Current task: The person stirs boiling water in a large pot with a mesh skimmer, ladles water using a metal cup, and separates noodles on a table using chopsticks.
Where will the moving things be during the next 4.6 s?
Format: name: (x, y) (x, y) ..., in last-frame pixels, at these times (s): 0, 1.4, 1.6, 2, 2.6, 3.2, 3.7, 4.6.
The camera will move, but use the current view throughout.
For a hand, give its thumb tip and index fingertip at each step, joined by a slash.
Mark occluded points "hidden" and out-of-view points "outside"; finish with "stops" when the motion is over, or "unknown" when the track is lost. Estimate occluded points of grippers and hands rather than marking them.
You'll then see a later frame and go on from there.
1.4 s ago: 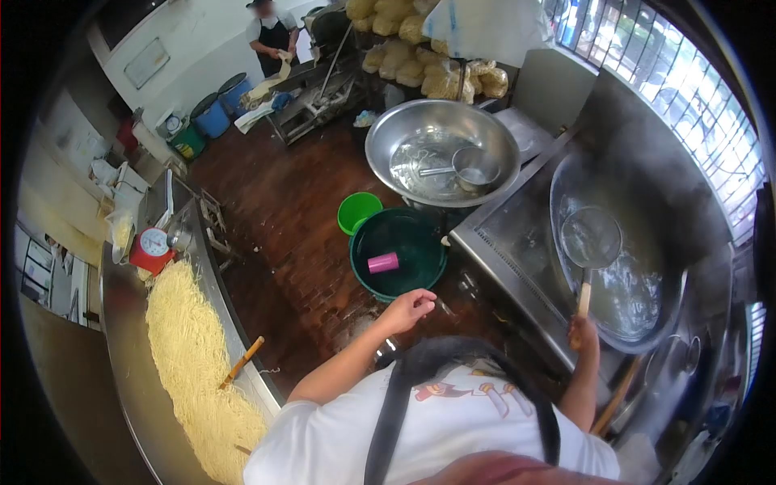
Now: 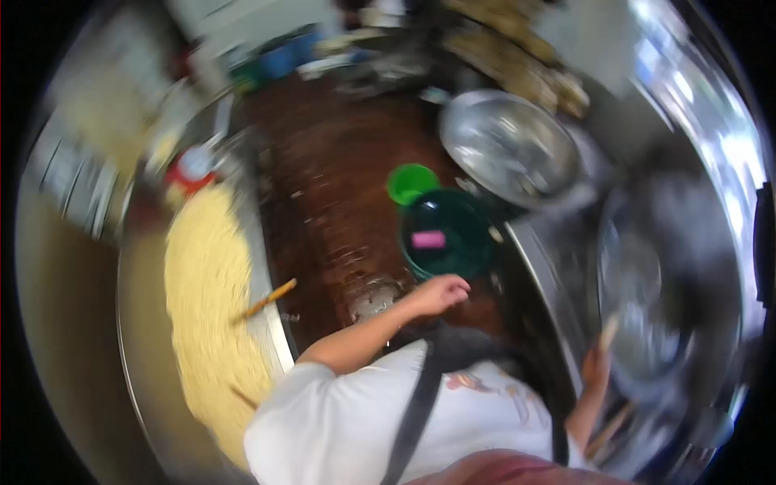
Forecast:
wooden-handled mesh skimmer: (627, 289) (617, 281) (639, 284) (689, 384) (654, 422) (656, 418) hidden hidden
long-handled metal cup: (524, 158) (524, 158) (524, 158) (524, 158) (524, 158) (524, 158) (536, 176) (415, 178)
left hand: (464, 294)/(466, 289) (550, 359)/(549, 353) (560, 361)/(558, 356) (569, 368)/(567, 363) (572, 374)/(572, 369) (567, 302)/(565, 297) (522, 168)/(518, 156) (420, 190)/(413, 194)
right hand: (600, 343)/(596, 350) (576, 373)/(583, 366) (592, 375)/(601, 367) (626, 433)/(636, 433) (597, 447)/(605, 451) (611, 441)/(621, 444) (589, 396)/(593, 390) (518, 285)/(517, 284)

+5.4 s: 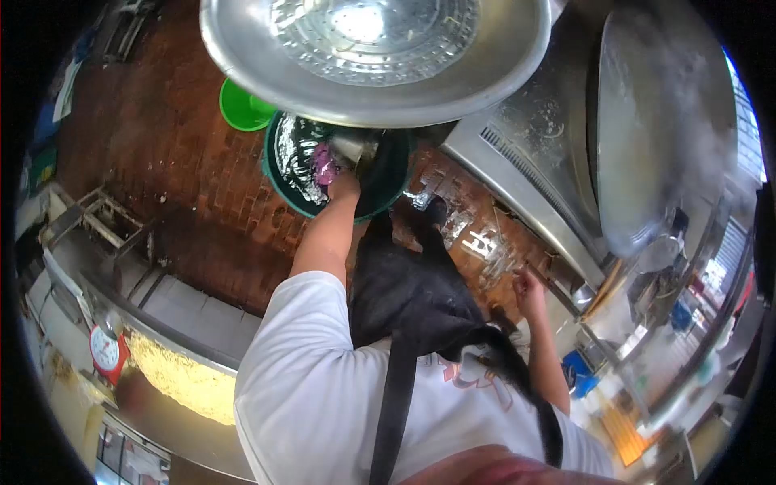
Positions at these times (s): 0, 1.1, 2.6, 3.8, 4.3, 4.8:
long-handled metal cup: (353, 145) (395, 219) (576, 76) (531, 193) (538, 176) (558, 139)
left hand: (350, 174)/(346, 177) (405, 328)/(386, 315) (589, 169)/(572, 139) (508, 318)/(488, 309) (516, 293)/(500, 281) (546, 240)/(538, 210)
right hand: (520, 282)/(516, 273) (529, 204)/(522, 195) (534, 88)/(533, 81) (505, 154)/(500, 148) (508, 152)/(504, 145) (504, 135)/(501, 131)

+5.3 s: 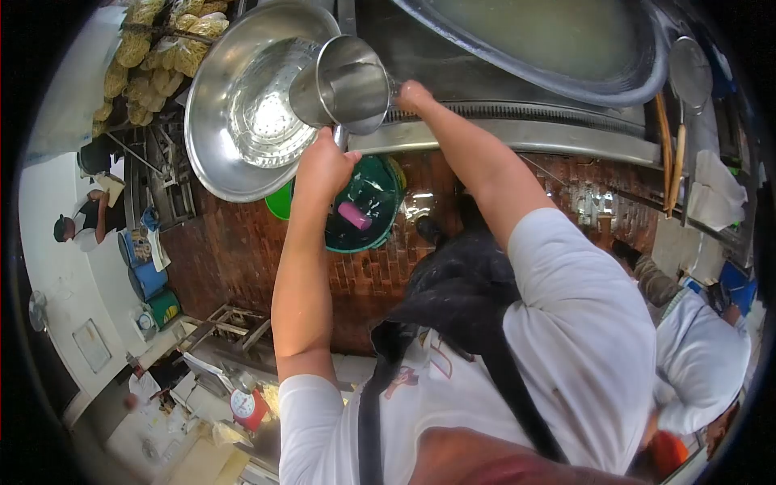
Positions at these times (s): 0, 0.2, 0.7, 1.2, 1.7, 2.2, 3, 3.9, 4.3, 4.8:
long-handled metal cup: (342, 87) (337, 84) (339, 83) (275, 155) (302, 236) (331, 198) (344, 203) (491, 8) hidden outside
left hand: (355, 154)/(331, 137) (355, 152)/(332, 135) (355, 157)/(332, 137) (314, 215)/(302, 210) (329, 262)/(330, 267) (354, 216)/(348, 216) (363, 244)/(357, 239) (498, 90)/(478, 78) outside (529, 16)/outside
right hand: (394, 106)/(398, 103) (400, 108)/(405, 106) (395, 113)/(394, 111) (416, 111)/(417, 110) (363, 144)/(359, 122) (431, 129)/(434, 114) (432, 128)/(437, 115) (612, 197)/(612, 184) (627, 201)/(628, 190) (618, 192)/(618, 181)

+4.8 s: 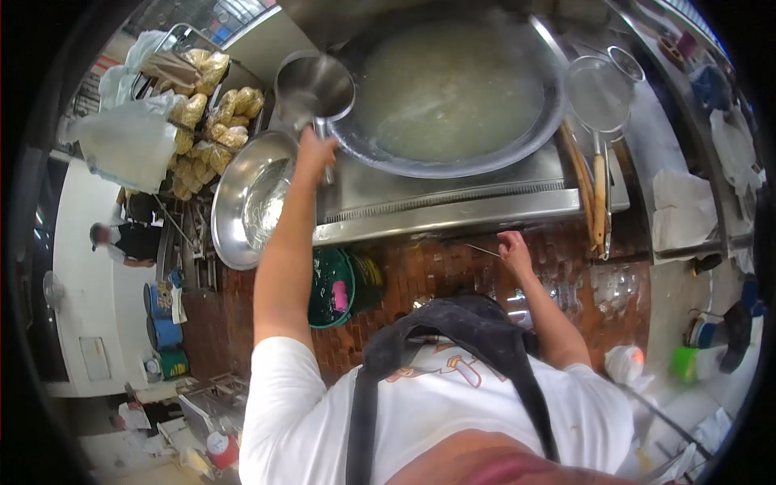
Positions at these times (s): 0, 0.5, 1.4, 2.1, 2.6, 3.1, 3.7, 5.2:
long-handled metal cup: (314, 90) (291, 306) (343, 285) (292, 268) (291, 229) (304, 210) (330, 181) (335, 197)
left hand: (334, 140)/(321, 134) (314, 323)/(310, 323) (344, 307)/(342, 304) (302, 305)/(297, 294) (303, 259)/(297, 253) (320, 239)/(311, 233) (338, 218)/(330, 213) (287, 320)/(282, 308)
right hand: (504, 244)/(501, 234) (420, 246)/(408, 229) (380, 238)/(376, 215) (369, 233)/(369, 217) (344, 212)/(345, 209) (374, 228)/(364, 214) stops

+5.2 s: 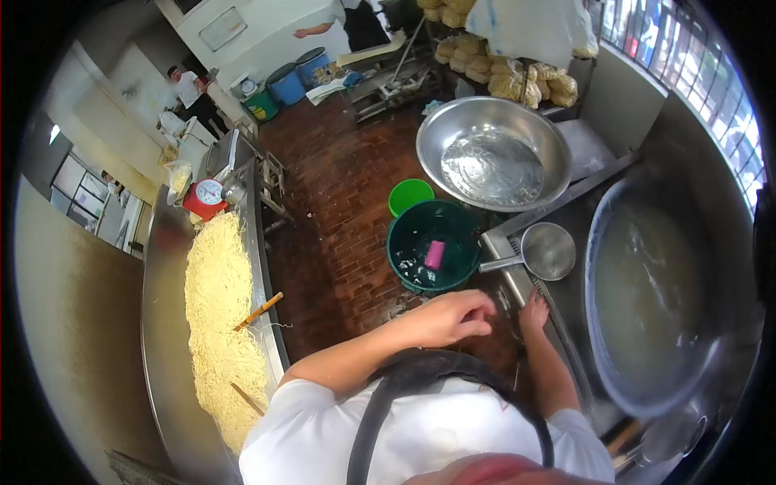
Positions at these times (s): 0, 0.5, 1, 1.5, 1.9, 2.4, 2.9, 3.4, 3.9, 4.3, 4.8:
large wooden chopstick: (258, 312) (258, 312) (258, 312) (258, 312) (258, 312) (258, 311) (258, 323) (227, 326) (222, 329) (196, 323) (202, 318)
left hand: (485, 336)/(488, 316) (332, 306)/(339, 285) (271, 289)/(271, 282) (260, 301)/(259, 306) (261, 292)/(270, 299) (267, 294)/(269, 299) (265, 312)/(265, 314) (233, 324)/(235, 327) (213, 339)/(211, 345) (197, 331)/(192, 335) (201, 333)/(196, 334)
right hand: (529, 306)/(538, 287) (515, 305)/(528, 297) (367, 249)/(374, 241) (290, 224)/(291, 212) (294, 191)/(307, 174) (298, 182)/(309, 169) (304, 177)/(318, 168) (296, 185)/(310, 181) (295, 194)/(309, 189) (291, 182)/(308, 172) (295, 179)/(296, 182)

